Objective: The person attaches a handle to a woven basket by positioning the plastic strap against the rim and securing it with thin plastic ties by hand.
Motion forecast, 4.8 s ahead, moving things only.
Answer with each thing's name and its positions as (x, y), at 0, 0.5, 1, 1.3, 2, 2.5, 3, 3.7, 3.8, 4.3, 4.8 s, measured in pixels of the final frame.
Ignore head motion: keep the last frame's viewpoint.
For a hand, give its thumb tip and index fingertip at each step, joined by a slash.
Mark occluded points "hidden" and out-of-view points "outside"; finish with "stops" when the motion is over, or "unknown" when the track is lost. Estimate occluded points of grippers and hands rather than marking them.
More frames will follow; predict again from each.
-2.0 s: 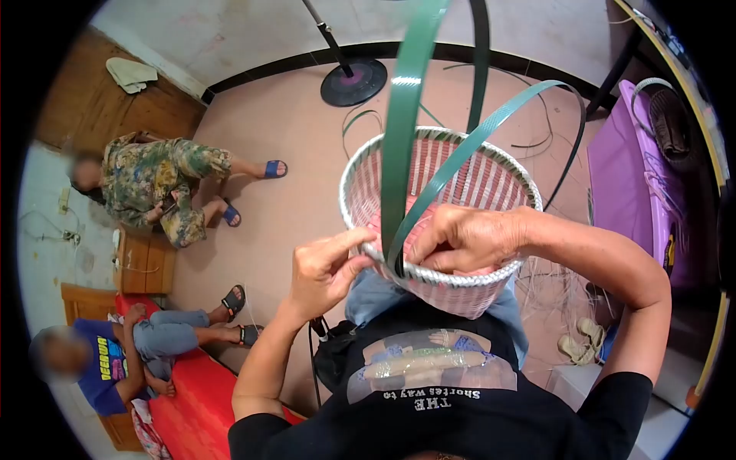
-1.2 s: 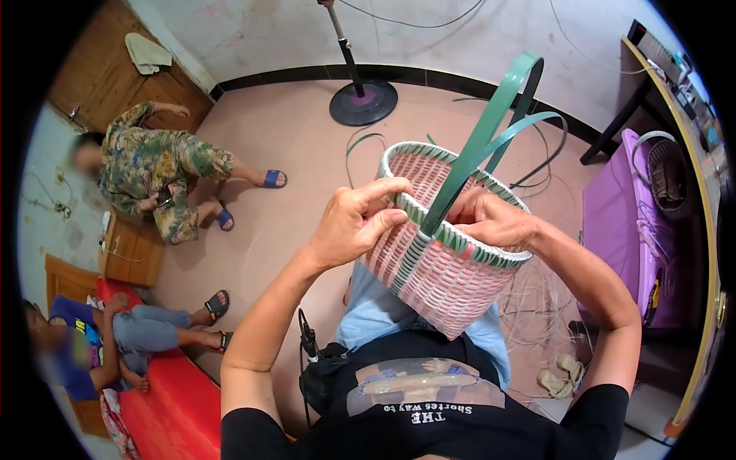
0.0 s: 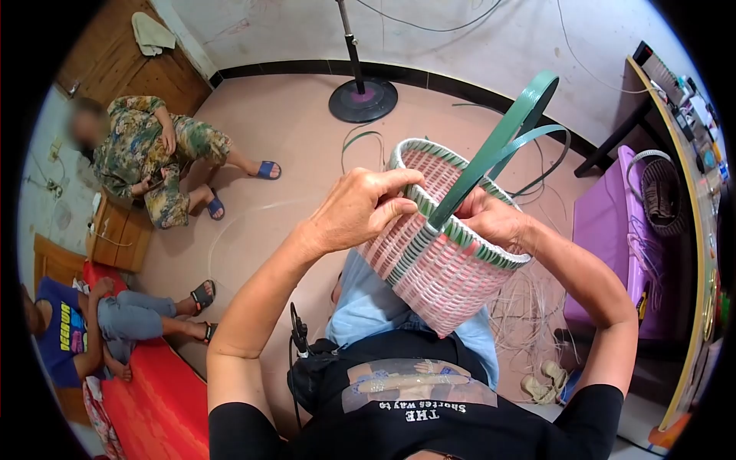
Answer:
pink and white woven basket: (444, 244) (441, 248) (433, 254) (430, 254) (426, 258) (415, 256) (402, 256) (402, 253) (402, 254) (398, 244) (397, 246)
green plastic handle strap: (495, 143) (490, 144) (484, 142) (485, 141) (484, 139) (483, 137) (478, 135) (470, 135) (471, 135) (467, 134) (477, 141)
thin white plastic tie: (247, 210) (251, 211) (300, 217) (334, 221) (420, 233) (421, 221) (419, 217) (451, 178) (452, 181) (404, 177) (355, 155)
left hand: (408, 205)/(417, 180) (404, 206)/(420, 176) (404, 202)/(422, 190) (411, 194)/(416, 187) (437, 205)/(419, 199) (436, 189)/(430, 188) (429, 182)/(423, 183) (436, 169)/(432, 175) (436, 171)/(431, 175) (390, 173)/(384, 176) (311, 142)/(306, 149)
right hand: (437, 227)/(426, 225) (468, 227)/(447, 224) (450, 243)/(437, 229) (451, 248)/(435, 234) (443, 241)/(438, 237) (437, 217)/(440, 212) (442, 213)/(445, 204) (463, 181)/(462, 185) (461, 188)/(462, 189) (442, 209)/(444, 193) (446, 215)/(450, 194)

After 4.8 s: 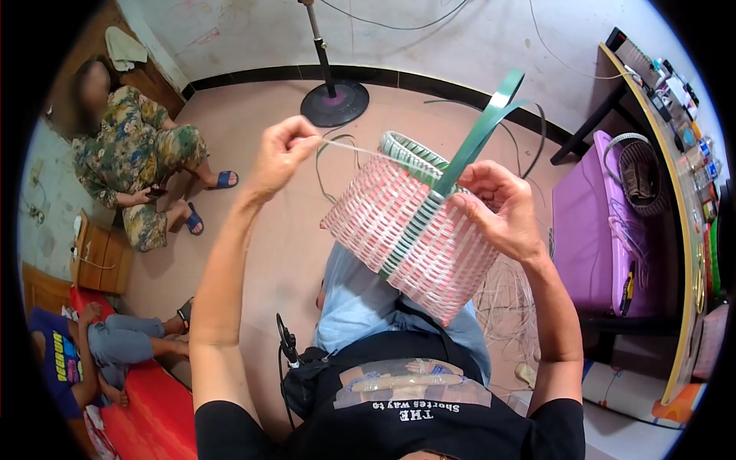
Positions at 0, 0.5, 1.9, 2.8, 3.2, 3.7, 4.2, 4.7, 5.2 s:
pink and white woven basket: (414, 230) (422, 228) (430, 228) (433, 230) (436, 227) (449, 233) (423, 240) (437, 255) (434, 245)
green plastic handle strap: (480, 131) (480, 129) (485, 134) (496, 133) (497, 127) (498, 122) (491, 144) (483, 141) (480, 129)
thin white plastic tie: (362, 151) (298, 157) (433, 198) (440, 197) (441, 197) (454, 200) (446, 244) (456, 236) (478, 217)
left hand: (319, 139)/(314, 146) (255, 151)/(251, 159) (423, 189)/(408, 192) (424, 186)/(408, 193) (430, 187)/(415, 198) (452, 223)/(447, 222) (481, 306)/(485, 285) (453, 230)/(466, 187) (447, 212)/(458, 184)
right hand: (457, 198)/(459, 180) (460, 194)/(454, 182) (457, 206)/(449, 208) (463, 202)/(447, 188) (457, 198)/(448, 195) (463, 188)/(472, 187) (465, 255)/(468, 242) (471, 246)/(472, 237) (508, 222)/(516, 219)

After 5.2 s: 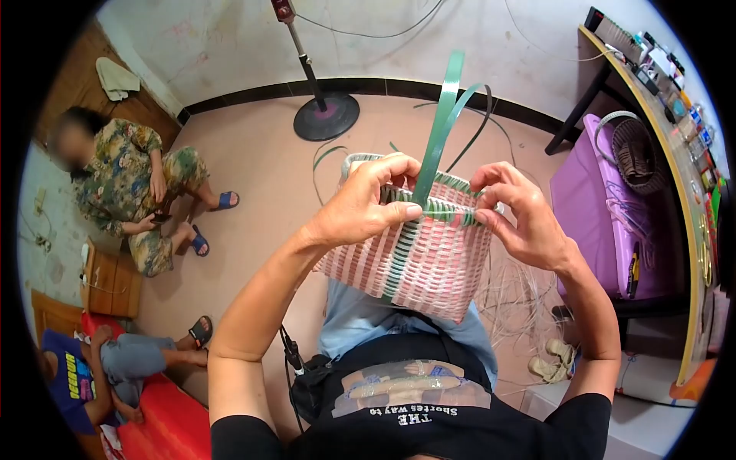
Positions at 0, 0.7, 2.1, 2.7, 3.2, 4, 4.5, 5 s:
pink and white woven basket: (407, 246) (410, 237) (413, 244) (410, 241) (399, 230) stops
green plastic handle strap: (440, 129) (444, 115) (437, 109) (438, 120) (423, 116) (422, 115) (420, 110) (415, 108)
thin white plastic tie: (449, 215) (367, 152) (400, 196) (400, 209) (393, 194) (401, 193) (400, 187) (395, 188)
left hand: (415, 214)/(425, 185) (412, 211)/(424, 180) (391, 193)/(380, 192) (388, 211)/(376, 226) (380, 193)/(367, 209) (385, 185)/(360, 204) (385, 181)/(360, 199) (382, 178)/(357, 196)
right hand: (481, 217)/(488, 213) (412, 141)/(413, 133) (422, 206)/(420, 187) (426, 207)/(416, 190) (428, 198)/(419, 189) (429, 197)/(417, 187) (428, 193)/(416, 184) (422, 193)/(413, 186)

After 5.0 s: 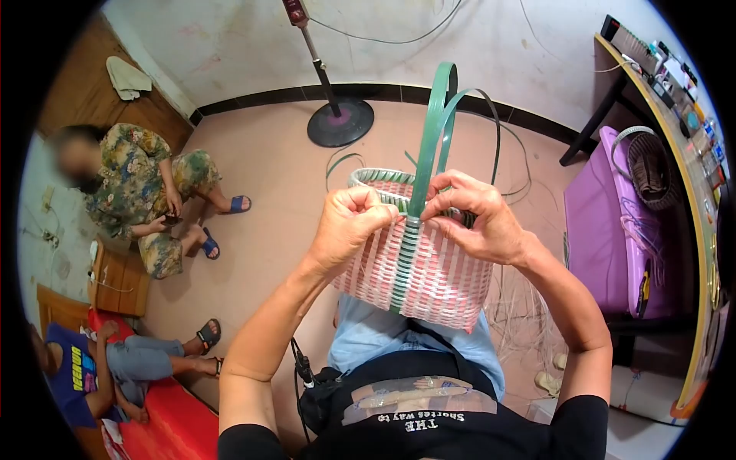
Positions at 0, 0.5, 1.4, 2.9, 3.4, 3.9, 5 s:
pink and white woven basket: (414, 255) (402, 254) (417, 275) (428, 278) (432, 273) (424, 271) (417, 264)
green plastic handle strap: (432, 133) (436, 141) (420, 150) (434, 154) (445, 153) (437, 152) (437, 151)
thin white plastic tie: (409, 217) (423, 238) (427, 246) (481, 222) (410, 176) (567, 184) (391, 196)
left hand: (396, 207)/(370, 224) (446, 265)/(442, 264) (414, 242)/(416, 222) (436, 267)/(434, 242) (432, 269)/(431, 248) (422, 261)/(420, 236) (406, 250)/(407, 244)
right hand: (437, 222)/(428, 215) (434, 237)/(437, 225) (446, 255)/(454, 243) (508, 198)/(516, 194) (407, 156)/(428, 142) (640, 217)/(643, 203) (440, 254)/(433, 228)

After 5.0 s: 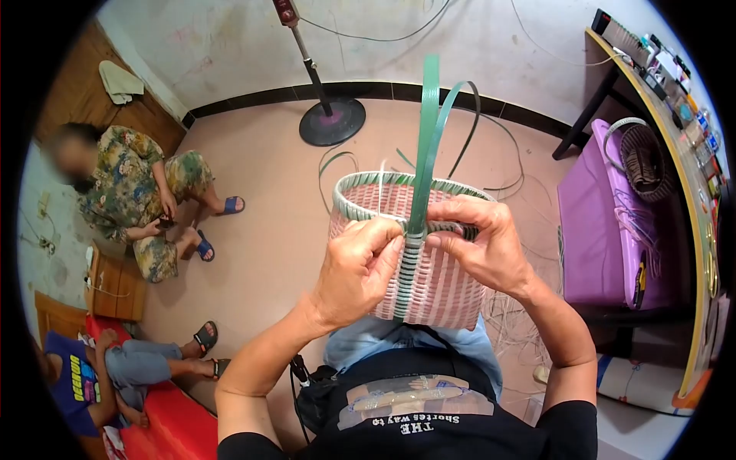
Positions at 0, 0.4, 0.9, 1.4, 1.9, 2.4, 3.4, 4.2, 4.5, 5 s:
thin white plastic tie: (382, 186) (390, 185) (391, 190) (379, 182) (417, 237) (490, 274) (511, 224) (571, 358) (458, 221) (430, 227)
left hand: (398, 241)/(399, 235) (388, 232)/(394, 226) (387, 223)/(391, 225) (390, 229)/(386, 234) (408, 251)/(408, 251) (353, 228)/(358, 208) (415, 220)/(405, 181) (415, 213)/(411, 194) (419, 225)/(419, 206) (419, 222)/(412, 200)
right hand: (433, 245)/(425, 218) (437, 238)/(428, 220) (437, 232)/(425, 223) (442, 225)/(427, 213) (431, 239)/(428, 227) (431, 234)/(443, 235) (614, 224)/(610, 232) (596, 315)/(608, 308) (506, 224)/(508, 212) (446, 229)/(448, 216)

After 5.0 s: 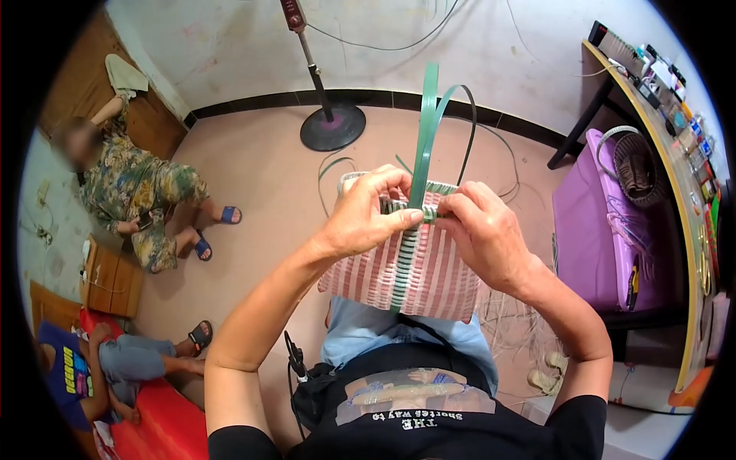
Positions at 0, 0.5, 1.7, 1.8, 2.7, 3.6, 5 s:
pink and white woven basket: (403, 253) (408, 250) (419, 249) (417, 248) (403, 238) (399, 243) (400, 253)
thin white plastic tie: (430, 221) (441, 219) (387, 169) (384, 174) (376, 148) (376, 149) (386, 155)
left hand: (419, 216)/(413, 197) (426, 213)/(423, 196) (410, 222)/(406, 205) (397, 223)/(398, 209) (388, 212)/(394, 212) (383, 210)/(382, 213) (391, 216)/(404, 204)
right hand: (445, 223)/(447, 210) (469, 226)/(467, 217) (434, 232)/(430, 208) (429, 233)/(426, 211) (425, 223)/(424, 209) (424, 219)/(425, 206) (416, 206)/(418, 202)

